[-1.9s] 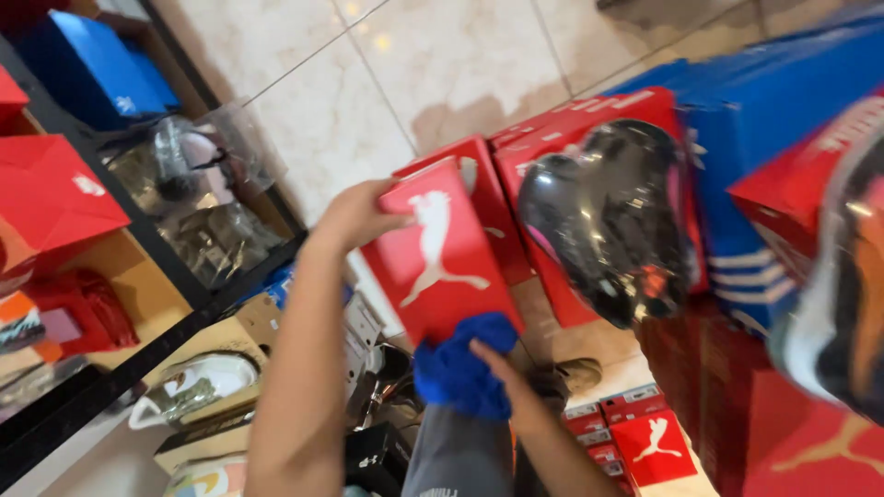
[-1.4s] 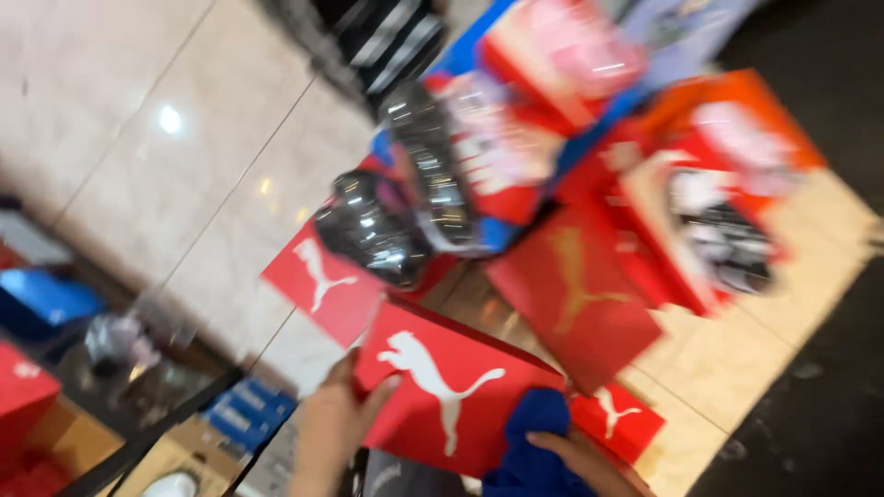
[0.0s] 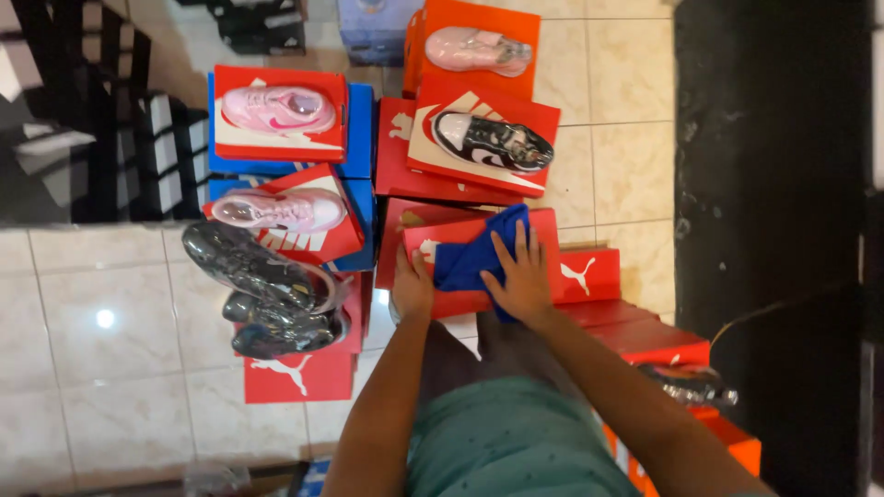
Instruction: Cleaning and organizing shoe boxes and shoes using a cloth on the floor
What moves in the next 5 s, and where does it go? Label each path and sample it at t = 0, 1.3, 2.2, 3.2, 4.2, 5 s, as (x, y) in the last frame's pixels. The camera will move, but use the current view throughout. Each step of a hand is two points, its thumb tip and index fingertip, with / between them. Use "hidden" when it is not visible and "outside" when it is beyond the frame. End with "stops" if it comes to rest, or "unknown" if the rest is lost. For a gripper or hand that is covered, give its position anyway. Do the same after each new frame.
blue cloth: (481, 257) (503, 204) (428, 218) (457, 228) (491, 205) (471, 222)
red Puma shoe box: (479, 261) (476, 252) (478, 257) (496, 256) (477, 243) (503, 245)
left hand: (416, 253)/(401, 245) (412, 239)/(401, 241) (413, 233)/(405, 236) (407, 248)/(405, 239) (406, 230)/(396, 239) (407, 239)/(415, 234)
right hand: (482, 272)/(492, 232) (471, 195)/(483, 190) (404, 200)/(409, 198) (448, 250)/(443, 214) (475, 220)/(476, 192) (459, 257)/(452, 230)

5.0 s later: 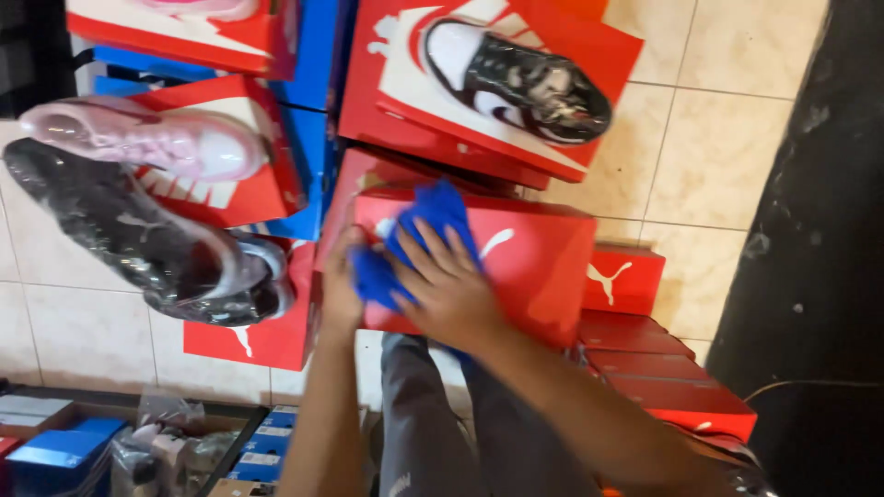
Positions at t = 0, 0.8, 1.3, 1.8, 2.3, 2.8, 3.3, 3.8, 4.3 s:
blue cloth: (417, 242) (492, 258) (537, 240) (425, 247) (540, 275) (568, 266) (574, 251) (530, 296) (379, 248)
red Puma shoe box: (472, 269) (462, 262) (473, 277) (481, 265) (467, 272) (454, 274) (455, 268) (493, 277) (476, 261)
left hand: (343, 239)/(354, 234) (360, 245)/(344, 210) (405, 240)/(360, 226) (392, 247)/(357, 226) (387, 234)/(353, 224) (384, 234)/(354, 228) (384, 233)/(352, 229) (376, 257)/(350, 221) (388, 214)/(356, 187)
right hand: (391, 296)/(384, 254) (481, 282)/(479, 232) (517, 232)/(535, 202) (408, 287)/(392, 229) (520, 291)/(558, 238) (579, 254)/(566, 249) (585, 241)/(573, 233) (468, 324)/(520, 260) (452, 276)/(492, 202)

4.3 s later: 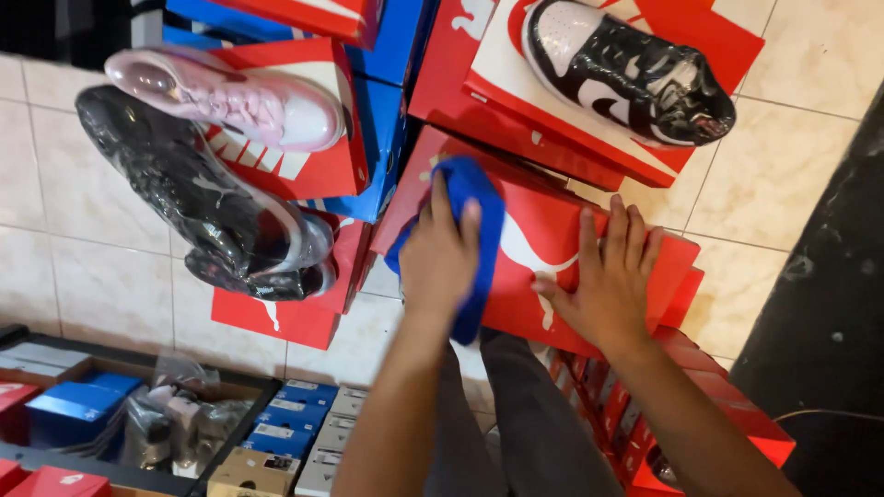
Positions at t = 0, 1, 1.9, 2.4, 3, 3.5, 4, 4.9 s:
blue cloth: (456, 242) (420, 314) (484, 299) (517, 381) (568, 208) (582, 180) (580, 172) (554, 144)
red Puma shoe box: (559, 269) (472, 258) (459, 227) (470, 245) (511, 199) (533, 216) (532, 222) (524, 211)
left hand: (473, 208)/(438, 175) (431, 307)/(416, 286) (476, 291)/(468, 284) (498, 380)/(502, 360) (647, 204)/(640, 135) (675, 184)/(669, 110) (646, 173)/(661, 110) (620, 146)/(625, 86)
right hand: (528, 281)/(585, 209) (471, 256)/(512, 188) (453, 246)/(491, 189) (487, 255)/(487, 207) (639, 290)/(633, 240) (629, 316)/(635, 267) (623, 319)/(630, 272) (621, 304)/(624, 258)

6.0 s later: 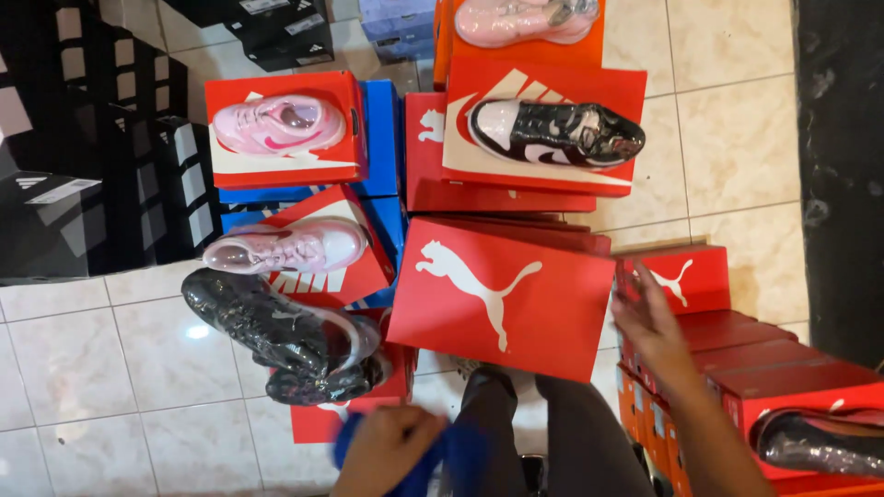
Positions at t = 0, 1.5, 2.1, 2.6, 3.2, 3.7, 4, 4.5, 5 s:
blue cloth: (414, 453) (713, 371) (699, 355) (689, 384) (502, 428) (480, 415) (464, 420) outside outside
red Puma shoe box: (500, 298) (734, 314) (710, 312) (749, 301) (778, 286) stops
red Puma shoe box: (338, 414) (338, 414) (338, 414) (338, 414) (338, 414) (362, 412) (377, 422) outside outside
left hand: (438, 424)/(421, 444) (698, 333)/(668, 329) (689, 321)/(660, 317) (678, 351)/(678, 354) (465, 436)/(465, 436) (359, 413)/(333, 416) (373, 403)/(360, 403) outside outside
right hand: (617, 310)/(634, 263) (793, 292)/(788, 274) (770, 290)/(773, 277) (757, 288)/(754, 271) (529, 432)/(516, 398) (470, 405)/(482, 398) (457, 400)/(468, 404) (469, 487)/(473, 488) (699, 476)/(665, 448)

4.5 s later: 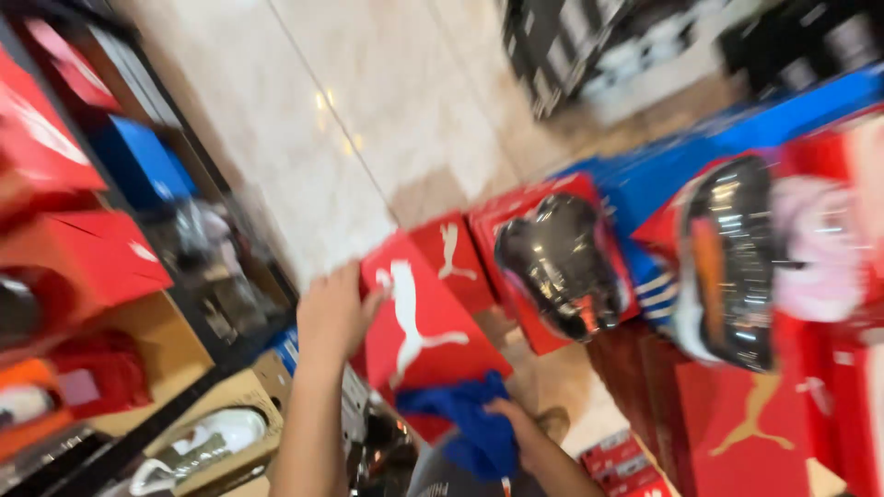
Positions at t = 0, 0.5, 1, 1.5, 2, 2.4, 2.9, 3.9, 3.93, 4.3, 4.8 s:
blue cloth: (467, 421) outside outside outside outside outside outside outside outside (868, 450) outside
red Puma shoe box: (425, 331) outside outside outside outside outside outside outside outside outside outside
left hand: (383, 289)/(353, 261) outside outside/(783, 460) (773, 463)/(770, 409) (818, 441)/(813, 399) (856, 453)/(864, 415) (828, 442)/(808, 390) (805, 427)/(768, 388) (812, 430)/(774, 390) (789, 423)/(771, 383) (816, 436)/(784, 396)
right hand: (492, 409)/(478, 406) outside outside outside outside (842, 485)/outside outside outside/(882, 463) outside (877, 455)/(856, 408) outside

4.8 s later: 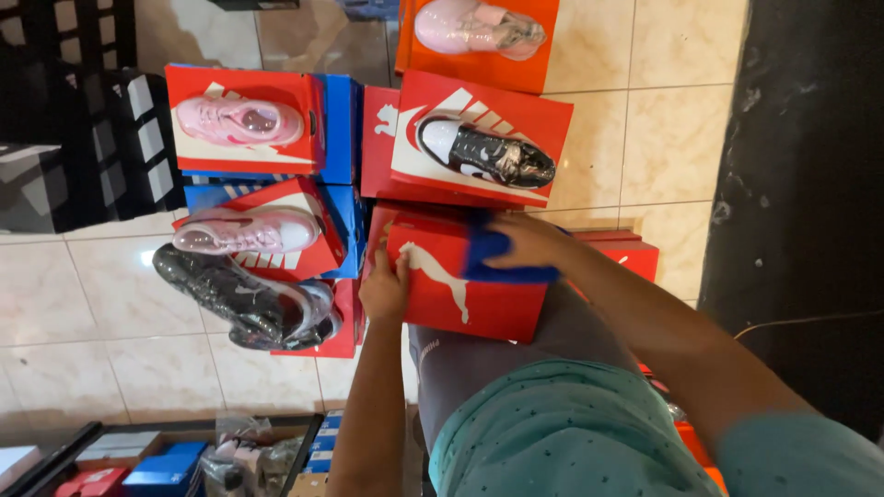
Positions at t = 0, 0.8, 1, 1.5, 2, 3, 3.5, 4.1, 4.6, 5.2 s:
blue cloth: (500, 253) (460, 255) (455, 278) (451, 269) (464, 264) (528, 224) (539, 224) (454, 281) (449, 281) (433, 290)
red Puma shoe box: (467, 280) (478, 288) (480, 289) (485, 270) (483, 260) (459, 249) (465, 255) (478, 223) (472, 221) (473, 232)
left hand: (405, 256)/(386, 249) (416, 254)/(405, 241) (411, 252)/(402, 230) (403, 252)/(399, 237) (401, 252)/(389, 238) (399, 232)/(377, 233) (411, 232)/(385, 231) (408, 222)/(382, 220) (404, 227)/(379, 223) (412, 228)/(380, 221)
right hand: (490, 265)/(491, 232) (443, 273)/(434, 253) (433, 308)/(423, 287) (423, 289)/(422, 268) (437, 294)/(434, 269) (515, 217)/(532, 192) (528, 214)/(543, 192) (498, 281)/(479, 268) (445, 267)/(456, 263) (395, 308)/(437, 275)

